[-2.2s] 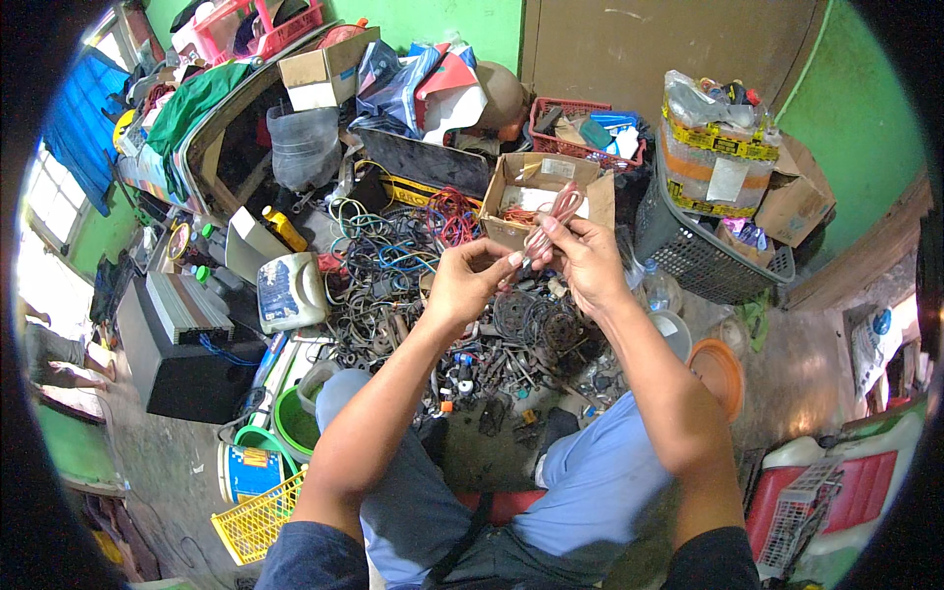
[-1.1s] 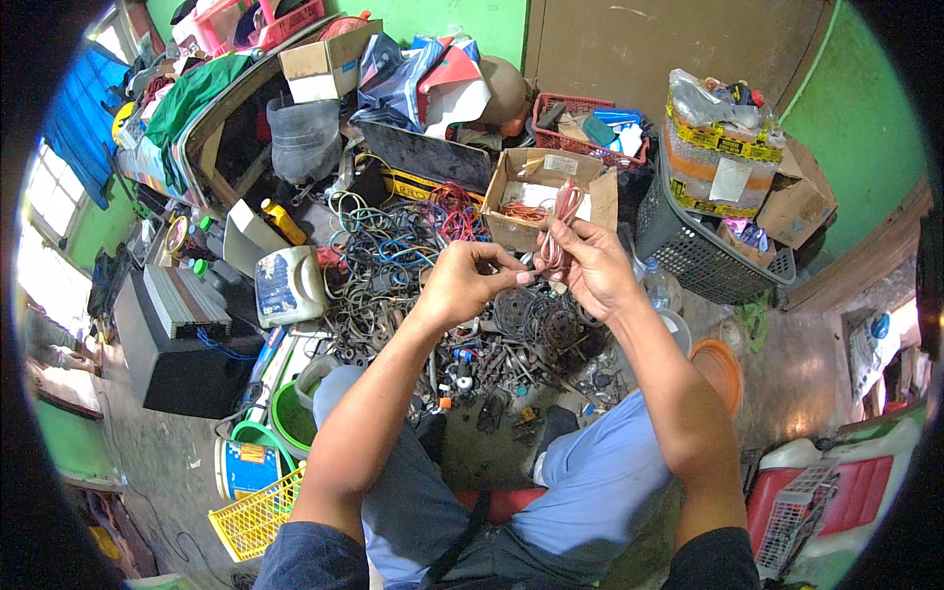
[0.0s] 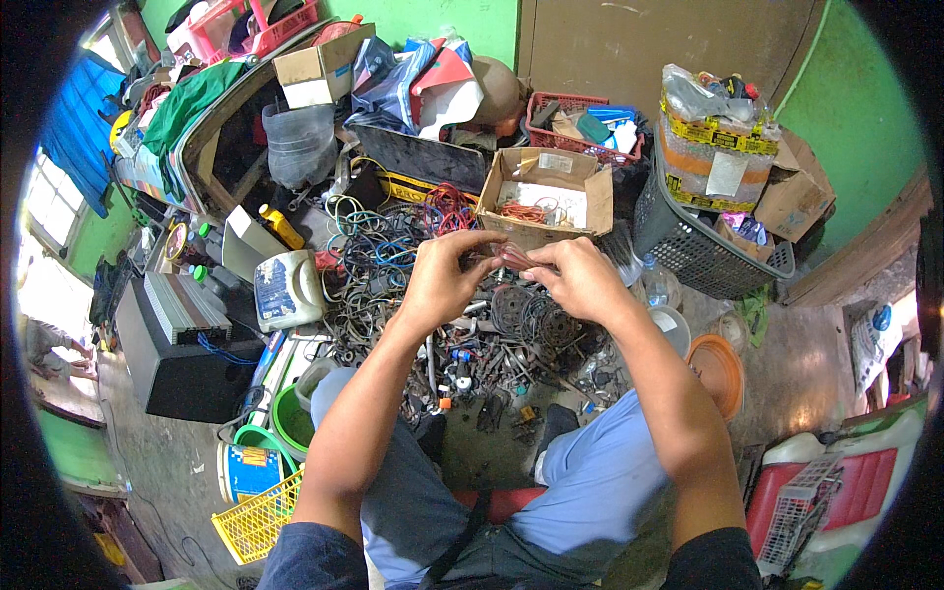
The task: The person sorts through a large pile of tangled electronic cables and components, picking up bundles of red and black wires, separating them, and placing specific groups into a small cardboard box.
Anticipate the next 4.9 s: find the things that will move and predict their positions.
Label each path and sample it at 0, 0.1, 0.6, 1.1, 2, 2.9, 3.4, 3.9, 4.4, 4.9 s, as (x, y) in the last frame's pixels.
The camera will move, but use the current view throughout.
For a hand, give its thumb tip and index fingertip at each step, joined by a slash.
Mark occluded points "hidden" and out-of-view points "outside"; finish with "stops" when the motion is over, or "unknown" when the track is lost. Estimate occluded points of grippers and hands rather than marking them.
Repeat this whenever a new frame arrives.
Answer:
coiled pinkish-red wire: (516, 260) (514, 260) (507, 260) (507, 272) (497, 266) (490, 273) (521, 258) (514, 259) stops
left hand: (497, 264)/(500, 237) (495, 262)/(497, 238) (498, 251)/(501, 230) (505, 250)/(489, 277) (476, 224)/(464, 262) (486, 244)/(470, 271) (488, 244)/(485, 235) (490, 241)/(486, 243) (491, 239)/(491, 247) (495, 246)/(495, 250)
right hand: (532, 275)/(523, 262) (528, 277)/(520, 265) (521, 273)/(522, 264) (504, 290)/(517, 289) (507, 265)/(507, 258) (500, 290)/(505, 285) (511, 255)/(508, 268) (503, 259)/(505, 278) (501, 265)/(507, 284) (504, 268)/(516, 275)

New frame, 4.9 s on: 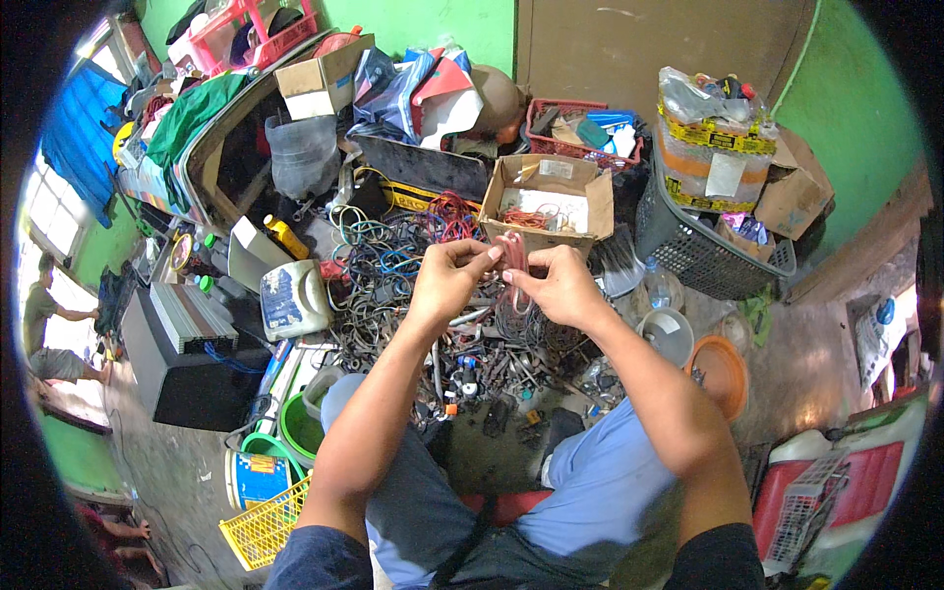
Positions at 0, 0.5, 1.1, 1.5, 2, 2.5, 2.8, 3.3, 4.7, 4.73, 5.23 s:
coiled pinkish-red wire: (515, 267) (515, 215) (451, 203) (468, 203) (501, 203) (486, 247) (490, 262) (505, 271) (518, 245) (518, 245) (504, 241)
left hand: (497, 253)/(498, 256) (481, 235)/(468, 212) (436, 244)/(418, 243) (455, 246)/(442, 247) (464, 264)/(457, 250) (466, 269)/(452, 249) (471, 273)/(460, 240) (475, 278)/(482, 238) (454, 232)/(450, 225) (455, 231)/(450, 225) (475, 250)/(474, 231)
right hand: (507, 274)/(519, 281) (503, 209)/(499, 222) (443, 195)/(430, 204) (464, 190)/(450, 204) (487, 206)/(490, 220) (489, 257)/(487, 250) (497, 275)/(504, 280) (503, 282)/(511, 296) (510, 253)/(518, 268) (507, 251)/(516, 267) (495, 244)/(496, 255)

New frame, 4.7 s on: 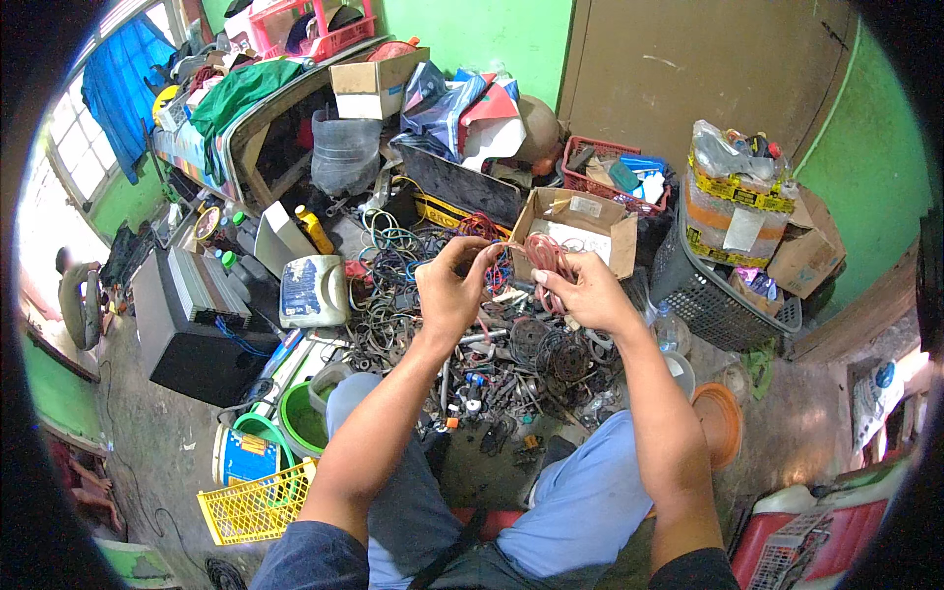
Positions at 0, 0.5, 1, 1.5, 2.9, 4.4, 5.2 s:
coiled pinkish-red wire: (547, 271) (534, 266) (539, 263) (541, 259) (548, 246) (532, 267) (531, 281)
left hand: (491, 250)/(487, 244) (507, 270)/(509, 253) (516, 273)/(516, 256) (522, 278)/(523, 256) (523, 290)/(513, 302) (501, 277)/(487, 261) (500, 281)/(488, 266)
right hand: (537, 276)/(542, 292) (526, 267)/(525, 278) (530, 264)/(524, 270) (530, 258)/(522, 264) (548, 235)/(533, 238) (524, 278)/(515, 265) (508, 298)/(497, 285)

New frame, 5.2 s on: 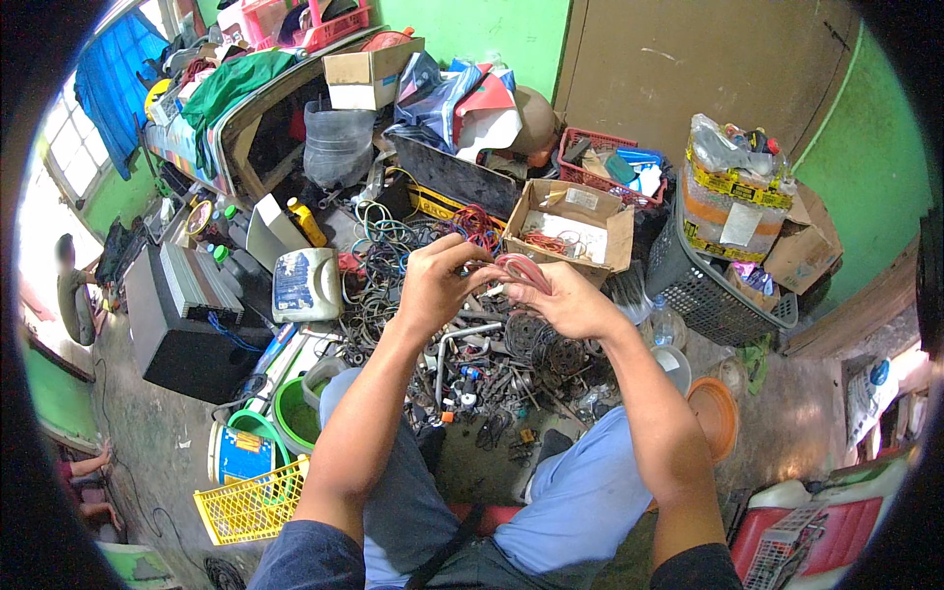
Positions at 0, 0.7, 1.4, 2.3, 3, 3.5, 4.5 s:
coiled pinkish-red wire: (528, 274) (535, 257) (533, 249) (541, 252) (559, 245) (566, 244) (544, 239)
left hand: (496, 275)/(484, 259) (477, 233)/(477, 226) (509, 259)/(511, 249) (519, 272)/(522, 250) (535, 289)/(520, 276) (540, 299)/(524, 291) (492, 294)/(485, 281)
right hand: (505, 292)/(493, 279) (530, 247)/(512, 259) (525, 239)/(514, 260) (530, 241)/(519, 254) (557, 227)/(542, 236) (563, 224)/(552, 234) (524, 238)/(520, 237)

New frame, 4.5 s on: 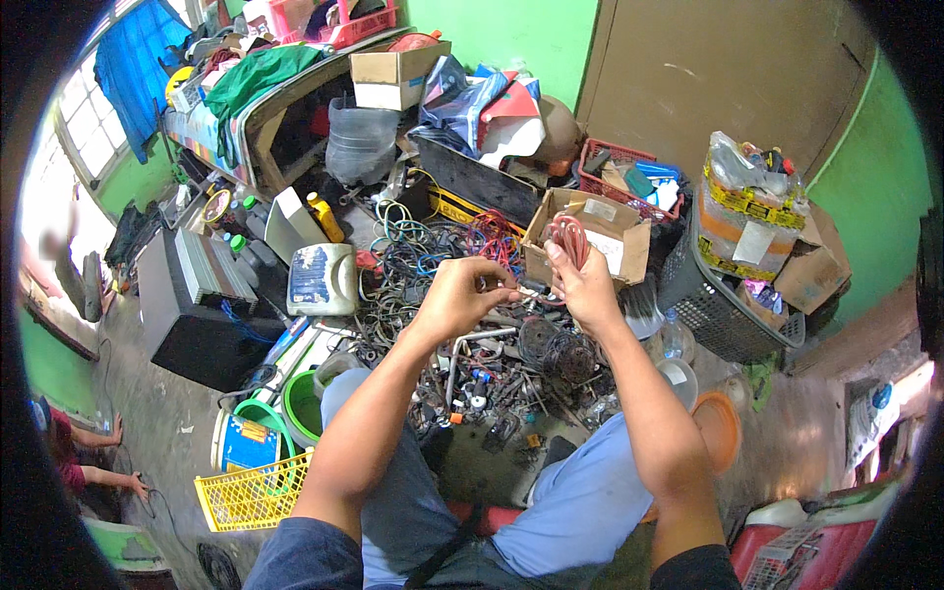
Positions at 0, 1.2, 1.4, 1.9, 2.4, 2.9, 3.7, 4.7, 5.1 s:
coiled pinkish-red wire: (568, 248) (458, 255) (440, 242) (439, 232) (464, 234) (481, 242) (536, 242) (476, 276) (477, 277)
left hand: (514, 298)/(508, 286) (403, 232)/(402, 231) (381, 221)/(381, 226) (400, 245)/(404, 233) (431, 268)/(435, 239) (456, 281)/(434, 267) (491, 312)/(489, 305) (449, 274)/(439, 267) (462, 260)/(456, 251)
right hand: (548, 245)/(544, 244) (440, 265)/(440, 286) (420, 244)/(419, 267) (420, 234)/(419, 249) (443, 234)/(441, 240) (473, 230)/(468, 232) (518, 227)/(519, 236) (451, 304)/(455, 280) (458, 298)/(461, 297)

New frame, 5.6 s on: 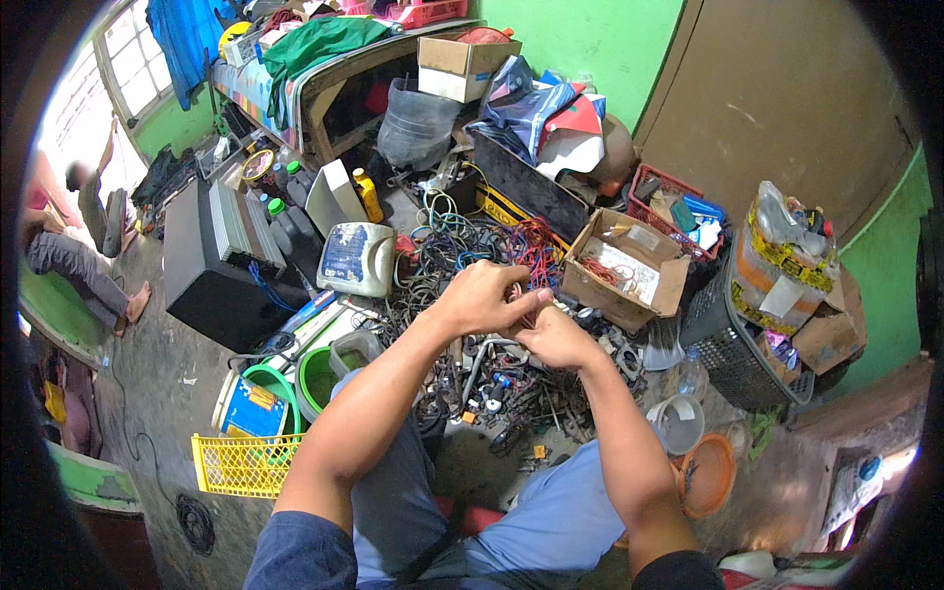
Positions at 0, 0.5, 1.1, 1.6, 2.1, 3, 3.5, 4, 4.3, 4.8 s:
coiled pinkish-red wire: (527, 302) (529, 304) (549, 292) (549, 314) (547, 315) (583, 308) (633, 279) (631, 284) (625, 277) (621, 276)
left hand: (545, 296)/(517, 295) (536, 269)/(522, 282) (543, 266)/(534, 265) (545, 270)/(526, 302) (551, 284)/(537, 308) (583, 283)/(568, 301) (606, 285)/(598, 263) (605, 302)/(596, 270) (596, 311)/(587, 273) (470, 298)/(459, 260)
right hand: (502, 334)/(499, 322) (514, 323)/(528, 300) (539, 301)/(545, 296) (543, 327)/(544, 318) (550, 331)/(556, 311) (589, 326)/(595, 305) (641, 296)/(645, 276) (631, 294)/(649, 270) (625, 291)/(642, 265) (566, 269)/(570, 245)

